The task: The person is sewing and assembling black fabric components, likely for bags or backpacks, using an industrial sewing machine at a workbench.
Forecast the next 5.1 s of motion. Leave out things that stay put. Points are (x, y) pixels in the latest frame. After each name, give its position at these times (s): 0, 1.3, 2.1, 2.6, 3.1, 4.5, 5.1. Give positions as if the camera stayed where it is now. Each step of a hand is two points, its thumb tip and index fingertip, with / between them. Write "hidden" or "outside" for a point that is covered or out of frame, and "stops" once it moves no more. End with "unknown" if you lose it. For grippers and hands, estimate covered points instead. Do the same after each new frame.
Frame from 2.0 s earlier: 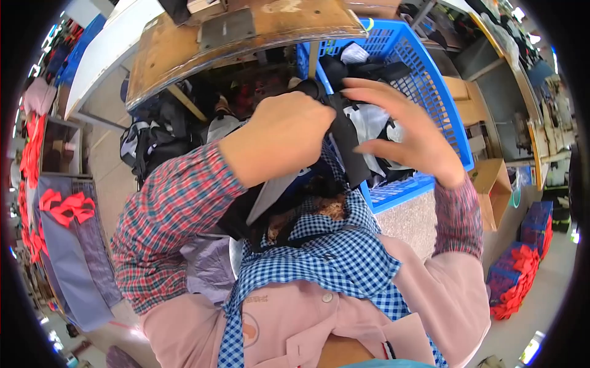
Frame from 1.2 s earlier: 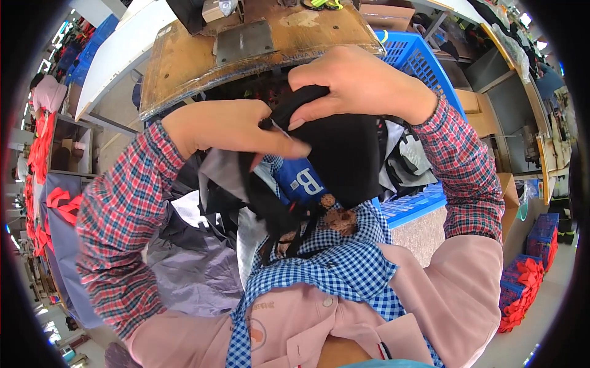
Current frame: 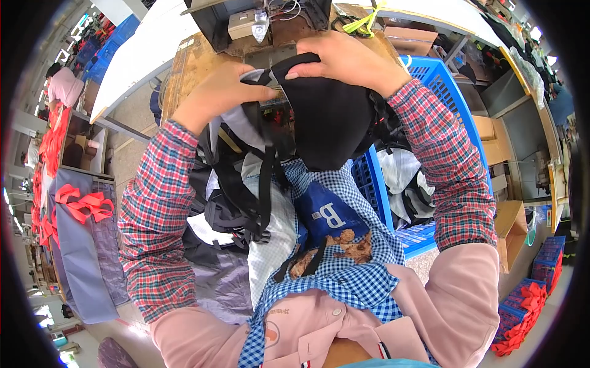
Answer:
black fabric bag panel with grey lining: (327, 118) (399, 68) hidden hidden hidden hidden hidden
black fabric bag panel with grey lining: (238, 133) (190, 115) (395, 149) (554, 177) (455, 160) (364, 107) (351, 95)
black fabric bag panel with grey lining: hidden hidden hidden (418, 232) (392, 232) (239, 127) (244, 106)
left hand: (273, 92)/(265, 87) (188, 70)/(178, 74) unknown
right hand: (293, 77)/(302, 56) (393, 10)/(410, 5) (385, 178)/(378, 164) (550, 207)/(555, 164) (475, 137)/(466, 129) (316, 60)/(310, 53) (310, 44)/(302, 36)

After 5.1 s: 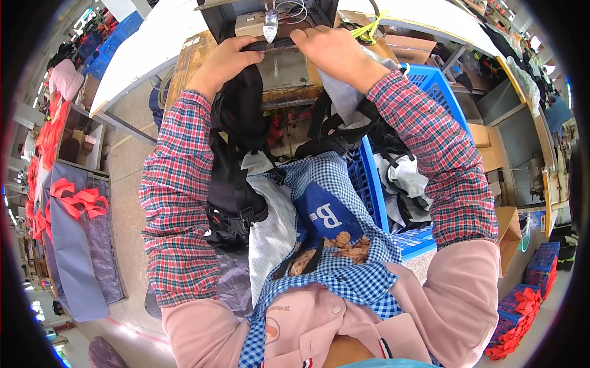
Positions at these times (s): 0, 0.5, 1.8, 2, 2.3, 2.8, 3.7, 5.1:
black fabric bag panel with grey lining: (348, 99) (435, 131) hidden hidden hidden hidden hidden hidden
black fabric bag panel with grey lining: (240, 106) (230, 112) (358, 200) (366, 185) (340, 147) (330, 99) (415, 60) hidden
black fabric bag panel with grey lining: hidden hidden (293, 243) (265, 222) (233, 163) (230, 118) (210, 105) (457, 120)
left hand: (262, 55)/(261, 51) (215, 29)/(222, 26) (357, 217)/(349, 213) (287, 173)/(292, 162) (253, 113)/(264, 99) (241, 62)/(248, 54) (205, 42)/(219, 34) (445, 164)/(430, 189)
right hand: (310, 46)/(302, 38) (384, 34)/(384, 9) (361, 191)/(354, 176) (362, 136)/(364, 130) (337, 82)/(347, 85) (309, 40)/(315, 42) (445, 11)/(451, 11) (479, 118)/(479, 100)

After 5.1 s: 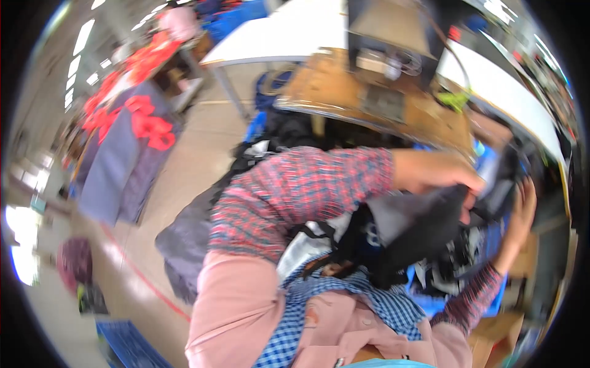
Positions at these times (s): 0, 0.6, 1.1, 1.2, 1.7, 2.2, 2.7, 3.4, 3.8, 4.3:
black fabric bag panel with grey lining: (498, 184) (425, 213) (406, 167) (402, 157) (401, 138) (415, 129) hidden hidden hidden hidden
black fabric bag panel with grey lining: (419, 225) (363, 200) (337, 147) (335, 140) (331, 121) (327, 110) (225, 108) (243, 131) (251, 145) (514, 175)
left hand: (475, 186)/(463, 205) (386, 191)/(397, 189) (362, 119)/(368, 118) (361, 105)/(366, 105) (357, 77)/(359, 85) (332, 58)/(336, 63) (202, 56)/(209, 53) (223, 77)/(233, 64) (232, 82)/(243, 73) (425, 221)/(424, 206)
right hand: (513, 184)/(518, 172) (428, 184)/(430, 176) (416, 121)/(422, 129) (412, 112)/(418, 119) (404, 86)/(409, 90) (428, 76)/(435, 83) (345, 219)/(347, 219) (319, 220)/(323, 218) (302, 178)/(313, 162) (526, 155)/(514, 125)

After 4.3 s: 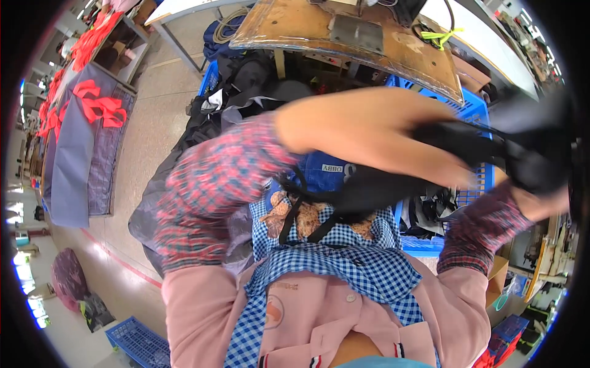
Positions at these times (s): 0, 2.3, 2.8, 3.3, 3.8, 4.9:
black fabric bag panel with grey lining: (535, 143) (397, 84) (394, 77) (436, 79) hidden hidden
black fabric bag panel with grey lining: (387, 184) (303, 69) (304, 54) (296, 35) (446, 60) (412, 181)
left hand: (462, 188)/(444, 161) (353, 31)/(348, 25) (350, 14)/(349, 12) outside (426, 43)/(417, 44) (395, 126)/(403, 115)
right hand: (549, 127)/(539, 91) (406, 35)/(411, 44) (400, 19)/(403, 26) (472, 35)/(474, 39) (443, 82)/(441, 60) (410, 159)/(409, 147)

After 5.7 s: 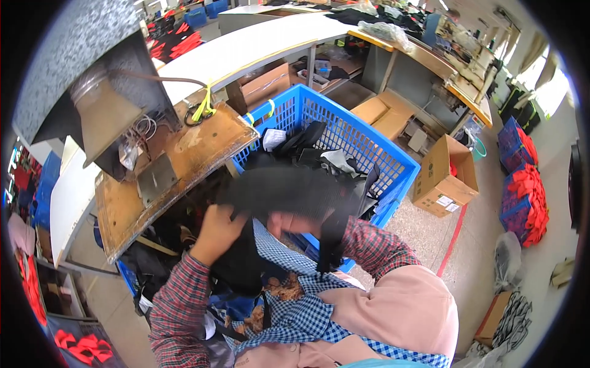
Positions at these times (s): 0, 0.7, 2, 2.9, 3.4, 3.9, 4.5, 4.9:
black fabric bag panel with grey lining: (290, 193) (268, 221) (191, 179) (230, 116) hidden hidden hidden hidden
black fabric bag panel with grey lining: (238, 262) (216, 270) (151, 230) (130, 239) (210, 168) (323, 116) (239, 242) (249, 272)
black fabric bag panel with grey lining: hidden hidden hidden hidden (166, 280) (223, 248) (204, 290) (209, 306)
left hand: (247, 208)/(242, 208) (216, 247)/(209, 239) (143, 179)/(145, 175) (106, 185)/(106, 179) (160, 207)/(169, 191) (260, 225)/(243, 196) (213, 235)/(211, 233) (234, 277)/(224, 266)
right hand: (294, 186)/(268, 193) (229, 231)/(234, 218) (174, 159)/(157, 162) (243, 61)/(235, 50) (217, 156)/(212, 131) (321, 73)/(307, 69) (242, 254)/(230, 206) (244, 272)/(224, 233)

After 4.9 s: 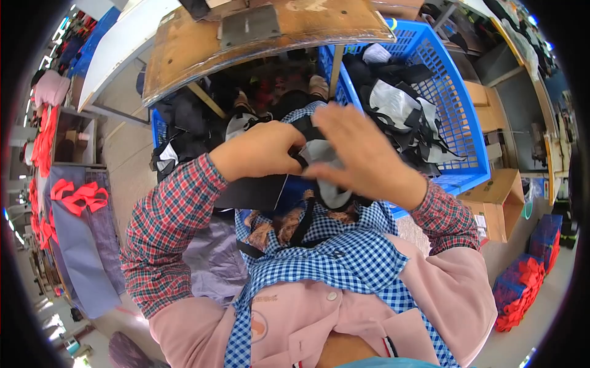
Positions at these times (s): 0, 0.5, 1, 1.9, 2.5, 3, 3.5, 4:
black fabric bag panel with grey lining: (327, 175) (334, 173) (318, 90) (304, 45) (408, 19) hidden hidden hidden
black fabric bag panel with grey lining: (251, 193) (260, 195) (215, 137) (204, 76) (160, 102) (313, 272) hidden (438, 69)
black fabric bag panel with grey lining: hidden hidden hidden hidden hidden hidden (458, 208) (344, 211)
left hand: (300, 172)/(292, 153) (282, 199)/(285, 179) (241, 86)/(240, 71) (226, 15)/(218, 15) (152, 55)/(156, 43) (319, 304)/(399, 250) (553, 113)/(498, 42) (378, 123)/(360, 124)
right hand: (318, 172)/(323, 116) (325, 159)/(327, 152) (306, 53)/(318, 47) outside outside (282, 141)/(257, 98) unknown

